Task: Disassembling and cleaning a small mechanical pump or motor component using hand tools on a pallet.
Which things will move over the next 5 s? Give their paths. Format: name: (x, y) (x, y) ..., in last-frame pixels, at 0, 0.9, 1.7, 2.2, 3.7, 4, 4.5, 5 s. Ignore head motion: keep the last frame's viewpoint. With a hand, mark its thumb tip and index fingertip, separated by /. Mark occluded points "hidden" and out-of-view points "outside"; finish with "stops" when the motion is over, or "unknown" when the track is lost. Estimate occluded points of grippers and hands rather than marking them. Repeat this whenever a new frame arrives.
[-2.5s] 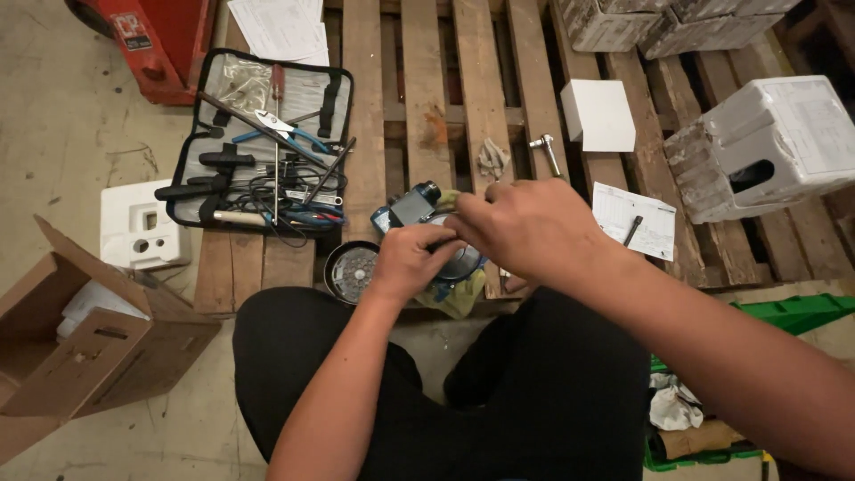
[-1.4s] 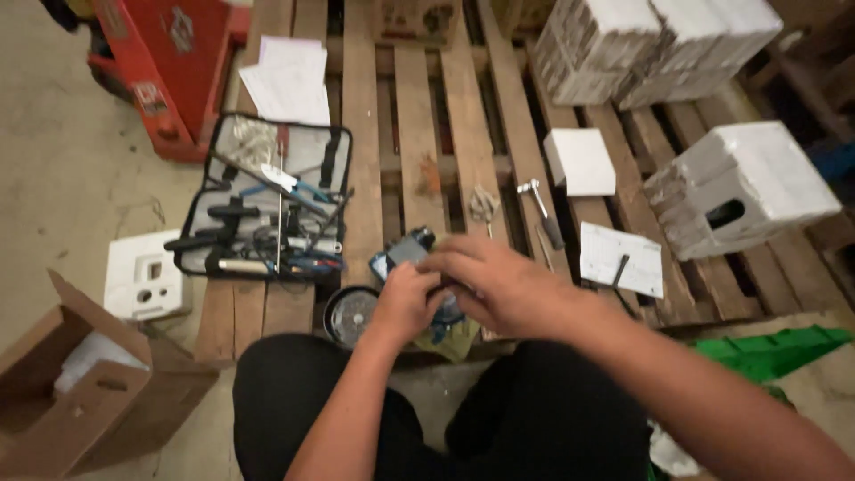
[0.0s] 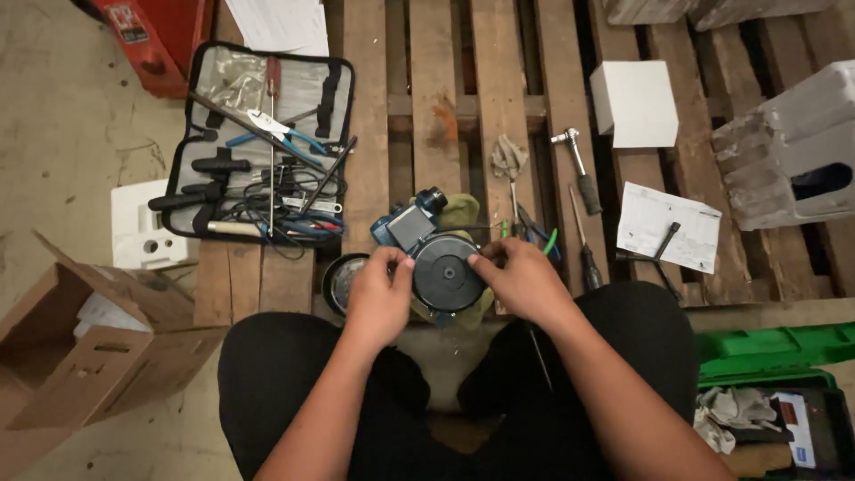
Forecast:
black round plastic fan disc: (448, 273) (550, 206) (439, 257) (446, 266) (559, 187) (566, 192) (553, 197) (554, 196)
long black-handled screwdriver: (532, 334) (570, 290) hidden hidden (573, 270) (575, 286) (567, 293) (566, 293)
left hand: (403, 261)/(408, 266) (408, 242)/(412, 233) (423, 260)/(429, 269) (436, 263)/(437, 281) (427, 275)/(435, 257) (447, 282)/(451, 265) (451, 277)/(449, 271) (452, 273)/(449, 270)
right hand: (476, 263)/(487, 262) (598, 195)/(598, 198) (460, 304)/(452, 298) (458, 273)/(454, 260) (587, 209)/(586, 214) (597, 205)/(593, 207) (583, 211)/(581, 210) (583, 210)/(579, 210)

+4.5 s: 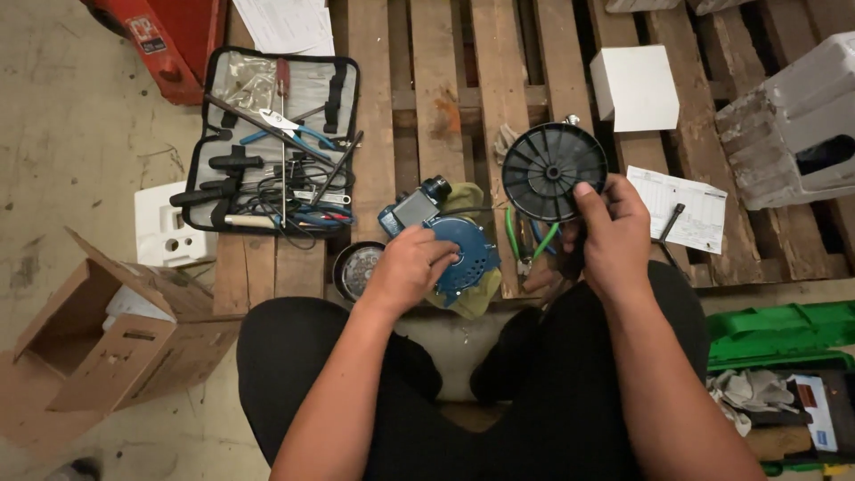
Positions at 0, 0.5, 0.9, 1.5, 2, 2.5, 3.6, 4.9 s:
black round plastic fan disc: (553, 172) (554, 172) (548, 174) (549, 178) (546, 179) (546, 178) (582, 169) (464, 234)
long black-handled screwdriver: (569, 267) (569, 268) (567, 267) (569, 273) (567, 275) (567, 273) (587, 269) (524, 297)
left hand: (456, 256)/(455, 251) (458, 253)/(454, 250) (453, 256)/(456, 252) (451, 251)/(449, 247) (448, 257)/(453, 248) (449, 257)/(447, 250) (449, 258)/(444, 252) (426, 238)/(426, 233)
right hand: (583, 186)/(581, 187) (583, 186)/(580, 186) (580, 188)/(577, 189) (580, 190)/(577, 190) (575, 192)/(572, 194) (577, 193)/(575, 193) (614, 186)/(614, 195) (496, 239)/(493, 228)

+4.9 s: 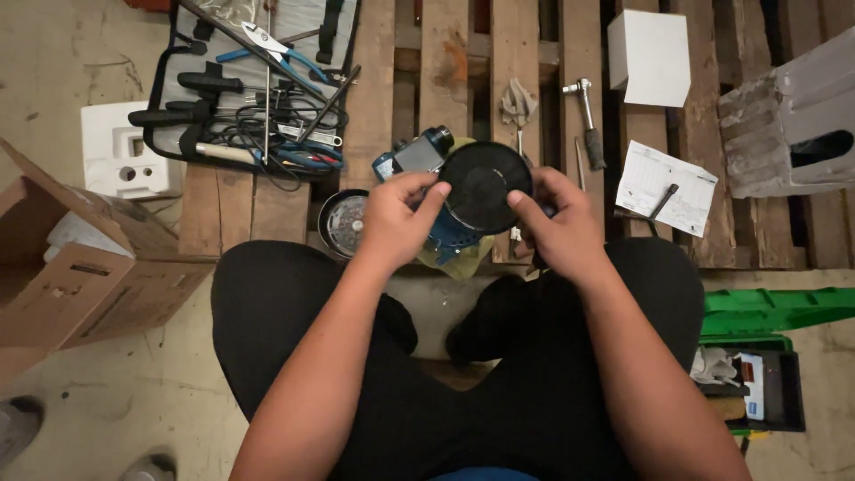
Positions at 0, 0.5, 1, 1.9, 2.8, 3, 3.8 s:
black round plastic fan disc: (484, 187) (492, 215) (471, 203) (458, 209) (456, 207) (456, 208) (462, 212)
long black-handled screwdriver: (538, 261) (529, 263) (531, 268) (520, 276) (523, 277) (520, 283) (585, 245)
left hand: (443, 187)/(442, 182) (471, 209)/(476, 226) (437, 197)/(428, 186) (436, 204)/(415, 198) (439, 209)/(411, 203) (440, 206)/(411, 189) (458, 217)/(462, 206)
right hand: (518, 196)/(515, 184) (501, 205)/(500, 157) (495, 198)/(502, 200) (477, 211)/(495, 205) (472, 213)/(509, 225) (473, 214)/(507, 228) (647, 221)/(643, 219)

